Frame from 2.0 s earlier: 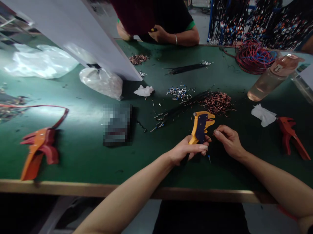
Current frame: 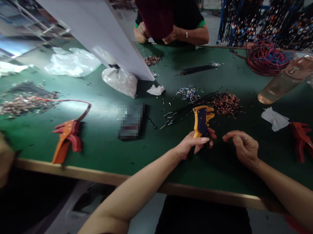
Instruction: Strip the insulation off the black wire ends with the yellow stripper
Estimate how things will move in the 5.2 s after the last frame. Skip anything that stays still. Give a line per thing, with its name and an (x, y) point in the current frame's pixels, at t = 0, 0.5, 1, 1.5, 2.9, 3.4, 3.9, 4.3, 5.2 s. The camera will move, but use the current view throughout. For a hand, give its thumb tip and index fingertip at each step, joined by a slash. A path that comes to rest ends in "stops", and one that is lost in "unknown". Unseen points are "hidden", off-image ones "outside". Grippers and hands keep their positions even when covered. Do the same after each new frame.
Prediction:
yellow and navy wire stripper: (202, 123) (207, 128) (207, 128) (207, 130) (207, 131) (205, 131) (203, 128) (189, 121) (200, 116)
short black wire: (234, 136) (228, 135) (225, 138) (226, 139) (224, 140) (223, 140) (228, 137) (215, 144) (215, 142)
left hand: (209, 140)/(213, 133) (213, 149)/(217, 140) (212, 149)/(217, 142) (215, 150)/(217, 143) (214, 151)/(212, 148) (215, 151)/(210, 148) (211, 147)/(212, 142) (205, 140)/(211, 131) (207, 142)/(214, 129)
right hand: (232, 135)/(224, 137) (232, 133)/(225, 133) (229, 136)/(221, 139) (231, 136)/(222, 139) (229, 137)/(221, 141) (228, 137)/(219, 141) (232, 132)/(225, 134) (211, 147)/(207, 146) (212, 147)/(208, 141)

